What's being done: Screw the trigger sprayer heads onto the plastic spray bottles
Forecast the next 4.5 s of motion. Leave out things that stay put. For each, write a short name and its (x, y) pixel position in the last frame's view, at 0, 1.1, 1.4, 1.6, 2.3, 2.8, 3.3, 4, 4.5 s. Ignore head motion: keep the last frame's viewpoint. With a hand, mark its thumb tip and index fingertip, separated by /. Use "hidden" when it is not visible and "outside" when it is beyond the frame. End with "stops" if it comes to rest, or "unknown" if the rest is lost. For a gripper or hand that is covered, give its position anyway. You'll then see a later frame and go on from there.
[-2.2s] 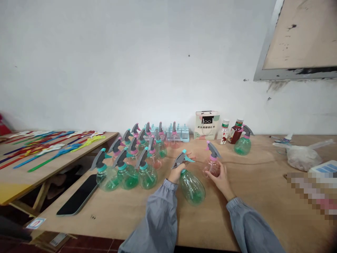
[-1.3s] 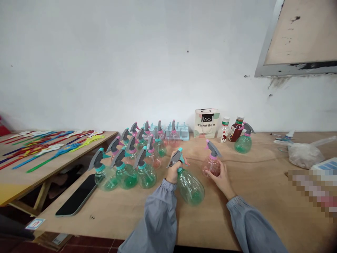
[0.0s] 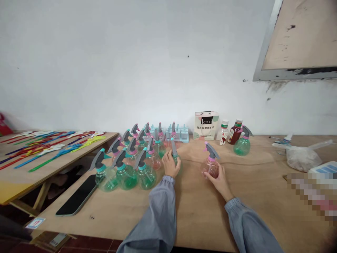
green spray bottle with teal collar: (174, 157) (173, 145) stops
pink spray bottle: (212, 165) (197, 170) (187, 175) (187, 176) (190, 183) (191, 187) (191, 186) (193, 184) (168, 163)
green spray bottle with pink collar: (242, 144) (242, 144) (242, 144) (242, 143) (218, 165) (213, 170) stops
left hand: (177, 158)/(172, 150) (207, 169)/(192, 151) (190, 164)/(186, 153) (190, 165)/(188, 155) (181, 162)/(193, 160) (190, 163)/(193, 165) (190, 161)/(189, 166) (192, 163)/(193, 163) (176, 154)/(172, 152)
right hand: (205, 172)/(214, 161) (193, 185)/(196, 169) (231, 151)/(242, 149) (239, 141)/(254, 141) (217, 170)/(224, 159) (212, 176)/(218, 163) stops

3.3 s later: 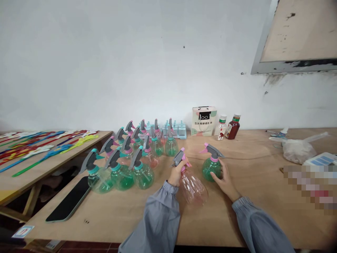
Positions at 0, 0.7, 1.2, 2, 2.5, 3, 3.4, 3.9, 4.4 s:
pink spray bottle: (191, 183) (192, 182) (166, 161) (174, 155) stops
green spray bottle with pink collar: (212, 167) (212, 166) (212, 166) (210, 169) (210, 173) (204, 169) (208, 181) (204, 178) (203, 178)
left hand: (189, 158)/(188, 163) (191, 160)/(192, 160) (174, 152)/(170, 150) (178, 157)/(171, 151) (178, 157)/(171, 151) (176, 157)/(170, 153) (178, 157)/(172, 152) stops
right hand: (211, 172)/(216, 159) (211, 173)/(217, 158) (211, 171)/(216, 158) (204, 164)/(199, 148) (213, 154)/(213, 149) (216, 150)/(212, 150) (213, 153)/(205, 152) (209, 154)/(210, 155) (210, 154)/(208, 154)

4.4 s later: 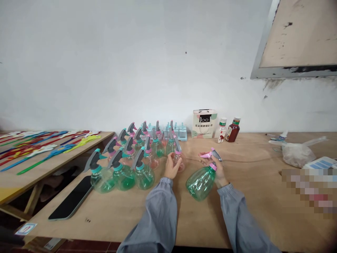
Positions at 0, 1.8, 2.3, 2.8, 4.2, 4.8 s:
green spray bottle with teal collar: (171, 144) (171, 144) (171, 144) (171, 144) (178, 160) (179, 160)
pink spray bottle: (177, 157) (178, 156) (178, 157) (180, 157) (202, 169) (202, 173)
green spray bottle with pink collar: (203, 179) (244, 164) (244, 153) (244, 144) stops
left hand: (180, 159)/(175, 154) (180, 159)/(175, 153) (180, 159)/(175, 154) (182, 160)/(177, 154) (184, 168)/(174, 155) (185, 167)/(176, 155)
right hand: (210, 156)/(209, 156) (234, 166)/(253, 159) unknown

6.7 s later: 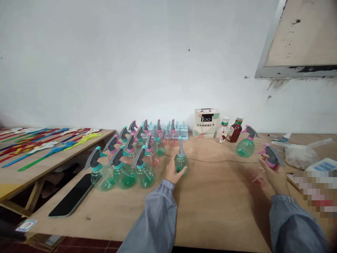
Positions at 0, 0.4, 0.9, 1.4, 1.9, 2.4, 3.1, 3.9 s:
green spray bottle with teal collar: (181, 160) (182, 160) (181, 160) (188, 163) (208, 175) (211, 173) (203, 179) (201, 183)
pink spray bottle: (263, 169) (264, 168) (264, 156) stops
pink spray bottle: (173, 135) (173, 135) (173, 135) (173, 135) (173, 135) (174, 136) (173, 162) (174, 163)
left hand: (185, 167)/(177, 154) (185, 167)/(177, 154) (185, 167)/(177, 154) (193, 172)/(184, 158) (189, 151)/(184, 143) (181, 142)/(179, 136) (179, 171)/(180, 159) (180, 173)/(181, 160)
right hand: (260, 159)/(264, 155) (254, 169)/(274, 165) (254, 159)/(270, 157) (244, 162)/(254, 156) (205, 163)/(206, 152) (209, 161)/(207, 155) (202, 158)/(198, 155) (200, 162)/(194, 162)

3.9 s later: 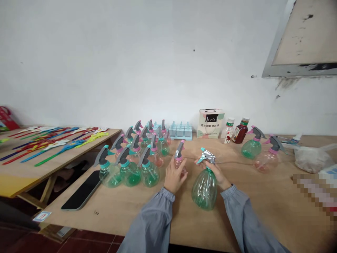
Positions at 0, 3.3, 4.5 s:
green spray bottle with teal collar: (205, 183) (290, 174) (290, 174)
pink spray bottle: (179, 162) (183, 163) (207, 176)
green spray bottle with teal collar: (149, 172) (149, 172) (168, 166)
left hand: (184, 172)/(185, 159) (188, 175)/(189, 161) (170, 167)/(164, 160)
right hand: (204, 162)/(199, 162) (249, 178)/(252, 171) (205, 156)/(202, 154)

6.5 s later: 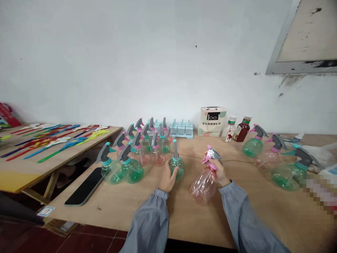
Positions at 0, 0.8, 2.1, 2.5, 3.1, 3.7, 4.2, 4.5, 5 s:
pink spray bottle: (204, 182) (245, 165) (239, 147) stops
green spray bottle with teal collar: (176, 164) (176, 165) (177, 166) (177, 166) (177, 166) (191, 170) (203, 173) (206, 177) (203, 174)
pink spray bottle: (156, 153) (156, 153) (156, 153) (156, 153) (156, 153) (156, 153) (155, 150) (167, 156) (174, 158)
left hand: (176, 166)/(172, 158) (176, 166)/(172, 159) (177, 167)/(173, 159) (177, 167)/(173, 159) (177, 167)/(173, 159) (192, 181)/(187, 164) (162, 153)/(149, 146) (173, 160)/(161, 151) (179, 166)/(169, 155)
right hand: (207, 157)/(203, 152) (242, 149)/(244, 148) (233, 149)/(246, 148) unknown

